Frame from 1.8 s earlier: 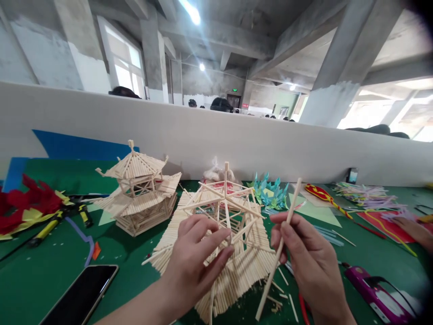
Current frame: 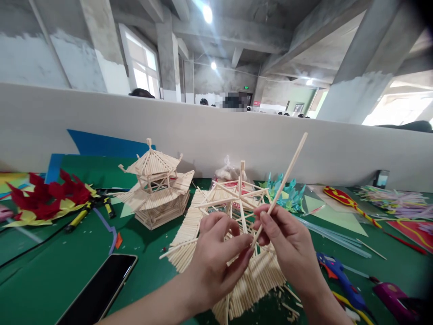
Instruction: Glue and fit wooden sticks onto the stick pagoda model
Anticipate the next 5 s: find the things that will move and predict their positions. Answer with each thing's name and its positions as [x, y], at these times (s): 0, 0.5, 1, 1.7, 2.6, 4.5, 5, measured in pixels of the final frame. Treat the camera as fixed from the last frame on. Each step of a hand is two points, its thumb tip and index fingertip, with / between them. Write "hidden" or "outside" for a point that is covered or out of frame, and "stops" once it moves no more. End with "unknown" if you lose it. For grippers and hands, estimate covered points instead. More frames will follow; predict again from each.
long wooden stick: [278, 193] [272, 189] [272, 192] [273, 194] [272, 195] [280, 203] [282, 203]
small two-tier stick pagoda: [156, 187] [156, 187] [156, 187] [155, 181] [152, 178] hidden hidden
left hand: [243, 246]/[254, 246] [244, 248]/[254, 245] [156, 209]/[156, 199] [150, 181]/[150, 182] [158, 176]/[156, 173] unknown
right hand: [263, 216]/[256, 217] [257, 220]/[253, 229] [259, 219]/[252, 227] [260, 224]/[258, 237] [258, 224]/[253, 232] [265, 234]/[260, 243] [267, 236]/[258, 239]

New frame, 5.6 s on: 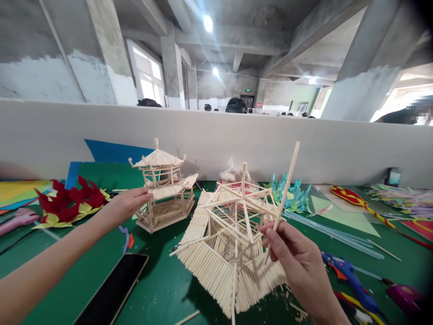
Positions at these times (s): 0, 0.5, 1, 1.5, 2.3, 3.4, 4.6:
long wooden stick: [282, 204] [285, 205] [295, 197] [262, 189] [263, 187] [265, 187] [271, 182]
left hand: [144, 199]/[152, 199] [144, 201]/[153, 199] [145, 203]/[155, 200] [148, 209]/[158, 207] [154, 206]/[159, 204] [210, 226]/[215, 226] [246, 237]/[255, 229]
right hand: [270, 233]/[261, 237] [272, 234]/[264, 238] [279, 222]/[273, 230] [255, 211]/[249, 212] [255, 208]/[250, 208] [258, 210]/[251, 205] [261, 208]/[260, 200]

